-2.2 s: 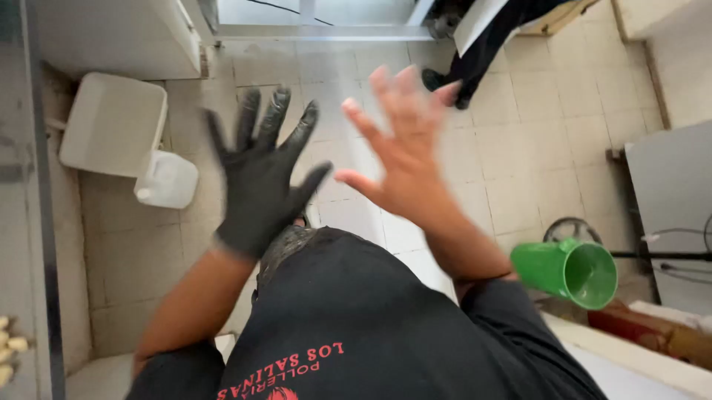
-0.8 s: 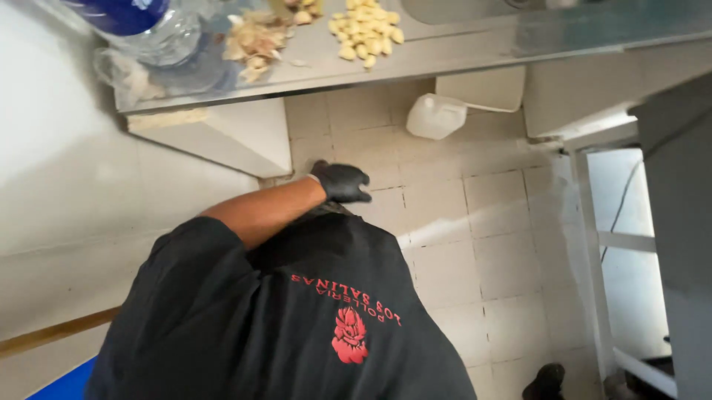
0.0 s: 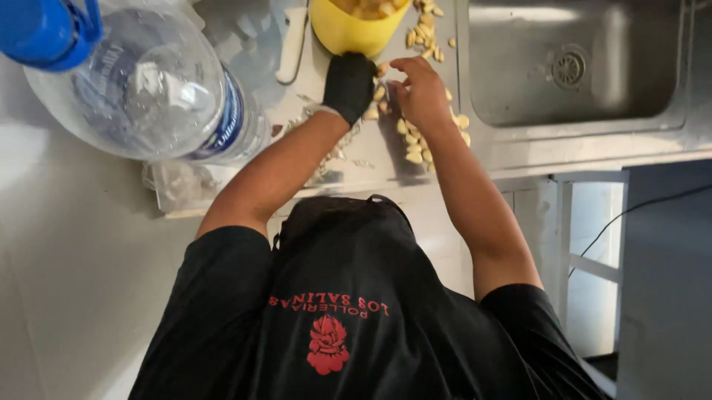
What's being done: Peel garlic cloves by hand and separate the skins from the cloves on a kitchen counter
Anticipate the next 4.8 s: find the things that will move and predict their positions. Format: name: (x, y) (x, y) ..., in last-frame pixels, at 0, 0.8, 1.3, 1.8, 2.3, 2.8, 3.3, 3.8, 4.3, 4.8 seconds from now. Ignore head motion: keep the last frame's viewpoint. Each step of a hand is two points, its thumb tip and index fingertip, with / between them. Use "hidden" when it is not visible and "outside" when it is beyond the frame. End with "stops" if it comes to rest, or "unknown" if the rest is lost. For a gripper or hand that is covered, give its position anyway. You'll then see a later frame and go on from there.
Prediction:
pale garlic clove: hidden (370, 97) (327, 103) (321, 109) (309, 106) (323, 124) (329, 122) (322, 122) (329, 127) (336, 132)
left hand: (372, 77)/(373, 78) (378, 102)/(368, 84) (325, 109)/(318, 95) (320, 118)/(310, 95) (301, 108)/(296, 91) (315, 126)/(314, 112) (326, 127)/(328, 111) (315, 121)/(318, 106) (325, 128)/(330, 114) (335, 133)/(334, 112)
right hand: (396, 81)/(391, 64) (375, 99)/(378, 95) (346, 131)/(351, 133) (328, 113)/(331, 106) (332, 132)/(333, 118) (332, 119)/(333, 118) (336, 122)/(338, 118) (340, 116)/(341, 118) (336, 124)/(337, 122) (350, 129)/(348, 131)

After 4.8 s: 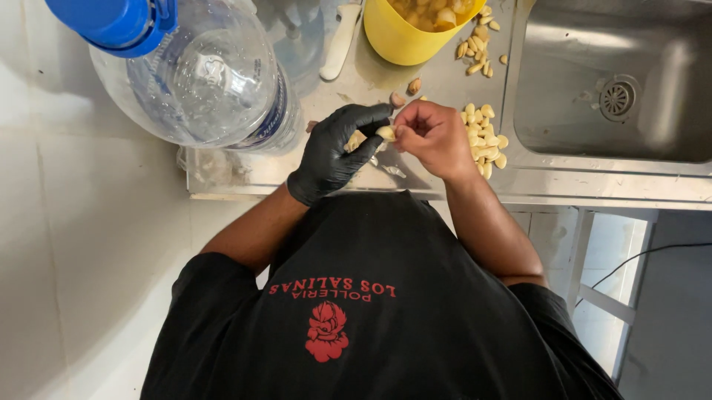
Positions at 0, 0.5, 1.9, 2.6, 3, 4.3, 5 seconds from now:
pale garlic clove: (385, 132) (376, 123) (377, 122) (374, 122) (374, 123) (367, 139) (371, 115)
left hand: (386, 134)/(389, 113) (370, 123)/(371, 108) (379, 128)/(372, 109) (373, 122)/(373, 102) (377, 129)/(373, 109) (368, 142)/(373, 126) (364, 120)/(358, 104)
right hand: (398, 131)/(396, 132) (383, 139)/(390, 117) (389, 126)/(394, 122) (384, 139)/(391, 116) (396, 125)/(404, 118) (379, 139)/(382, 142) (380, 134)/(385, 141)

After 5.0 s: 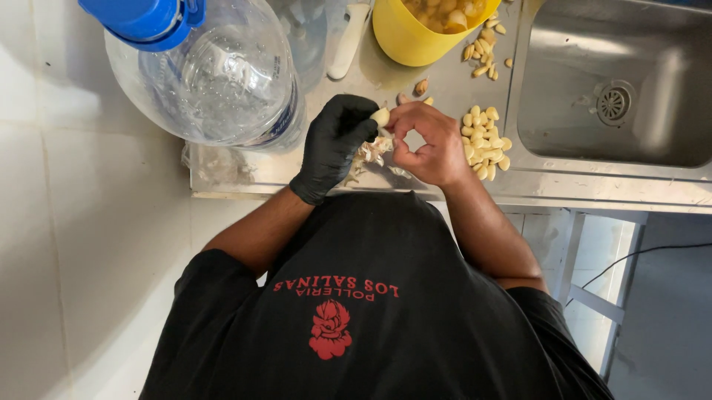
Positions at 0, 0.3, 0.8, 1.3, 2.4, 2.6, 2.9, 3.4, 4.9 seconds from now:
pale garlic clove: (380, 117) (377, 116) (383, 124) (384, 114) (375, 113) (377, 113) (383, 120) (384, 127) (356, 104)
left hand: (373, 121)/(367, 105) (375, 123)/(371, 103) (385, 127)/(382, 113) (376, 118)/(373, 100) (377, 118)/(372, 99) (378, 119)/(371, 100) (387, 129)/(376, 108) (382, 128)/(382, 107) (351, 114)/(349, 92)
right hand: (390, 135)/(396, 143) (385, 133)/(396, 108) (391, 123)/(398, 127) (400, 115)/(407, 123) (393, 116)/(400, 114) (390, 117)/(398, 108) (402, 116)/(402, 120) (406, 120)/(409, 121) (374, 141)/(370, 127)

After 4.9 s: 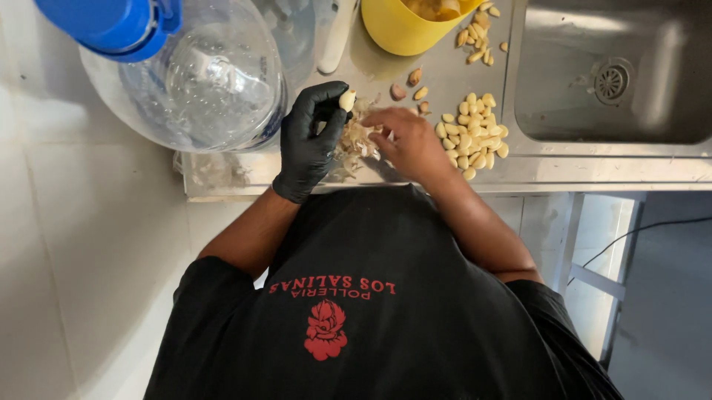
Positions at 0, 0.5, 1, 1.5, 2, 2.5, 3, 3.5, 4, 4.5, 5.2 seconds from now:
pale garlic clove: (347, 100) (431, 148) (500, 138) hidden hidden hidden hidden hidden hidden hidden hidden
pinkish garlic clove: (397, 92) (397, 92) (399, 90) (400, 121) (371, 119) (372, 129) (362, 115) (368, 122) (372, 124) (374, 121) (365, 114)
left hand: (343, 111)/(339, 88) (411, 144)/(425, 96) (399, 88)/(409, 81) (403, 122)/(411, 108) (375, 135)/(376, 100) (370, 132)/(376, 114) (356, 116)/(354, 99) (357, 121)/(362, 104) (366, 127)/(372, 108) (367, 122)/(370, 104) (360, 113)/(357, 99)
right hand: (368, 136)/(362, 122) (422, 152)/(431, 134) (490, 138)/(497, 121) (405, 122)/(409, 117) (388, 130)/(391, 130) (383, 128)/(386, 133) (375, 133)/(381, 136) (373, 123)/(379, 114) (376, 121)/(382, 118) (386, 118)/(384, 123) (390, 110)/(382, 112)

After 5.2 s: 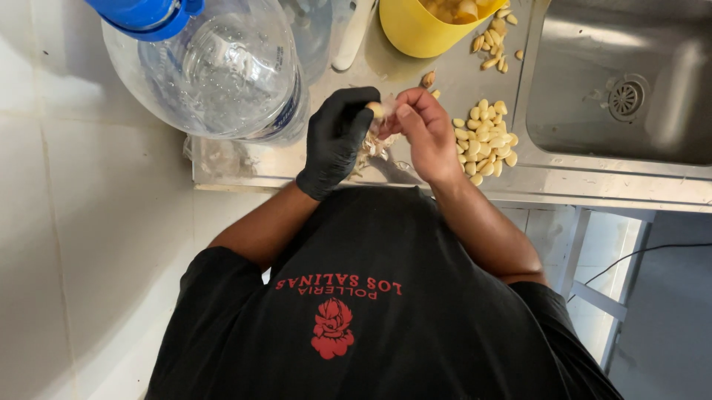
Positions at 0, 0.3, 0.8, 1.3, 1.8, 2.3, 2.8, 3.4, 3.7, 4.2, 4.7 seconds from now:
pinkish garlic clove: (376, 110) (380, 110) (385, 122) (387, 117) (389, 117) (363, 107) (360, 111) (355, 108) (351, 96) (363, 92) (358, 92)
left hand: (372, 108)/(369, 94) (383, 115)/(377, 99) (380, 126)/(380, 108) (379, 110)/(382, 98) (387, 122)/(382, 107) (360, 110)/(362, 94) (353, 111)/(359, 97) (351, 109)/(354, 94) (344, 100)/(348, 86) (356, 99)/(358, 83) (350, 99)/(352, 82)
right hand: (401, 107)/(394, 109) (389, 112)/(393, 111) (394, 123)/(403, 124) (394, 124)/(399, 116) (398, 121)/(400, 122) (404, 126)/(405, 131) (368, 114)/(369, 110) (383, 119)/(386, 117) (385, 130)/(377, 125) (377, 135)/(381, 119) (365, 143)/(362, 121)

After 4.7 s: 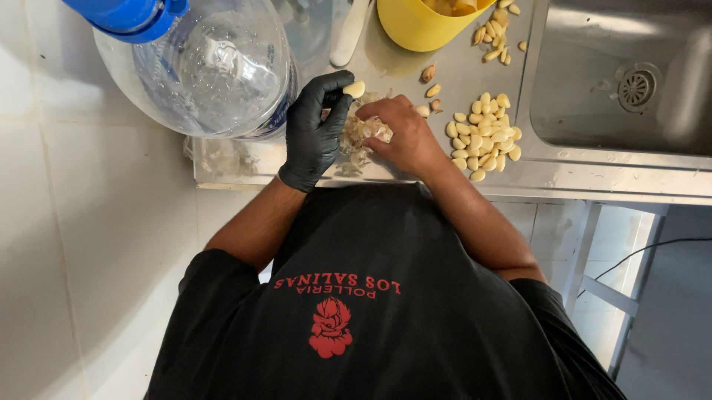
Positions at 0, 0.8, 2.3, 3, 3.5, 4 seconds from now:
pinkish garlic clove: (354, 89) (358, 86) (502, 123) hidden hidden hidden
orange-brown garlic clove: (427, 73) (427, 73) (433, 88) (384, 120) (369, 103) (375, 109)
left hand: (347, 95)/(348, 79) (350, 94)/(351, 77) (432, 89)/(440, 77) (382, 126)/(382, 108) (367, 108)/(361, 91) (368, 111)/(368, 92)
right hand: (364, 140)/(360, 117) (375, 130)/(380, 118) (481, 124)/(498, 112) (392, 120)/(397, 120) (381, 125)/(387, 128) (375, 120)/(386, 109)

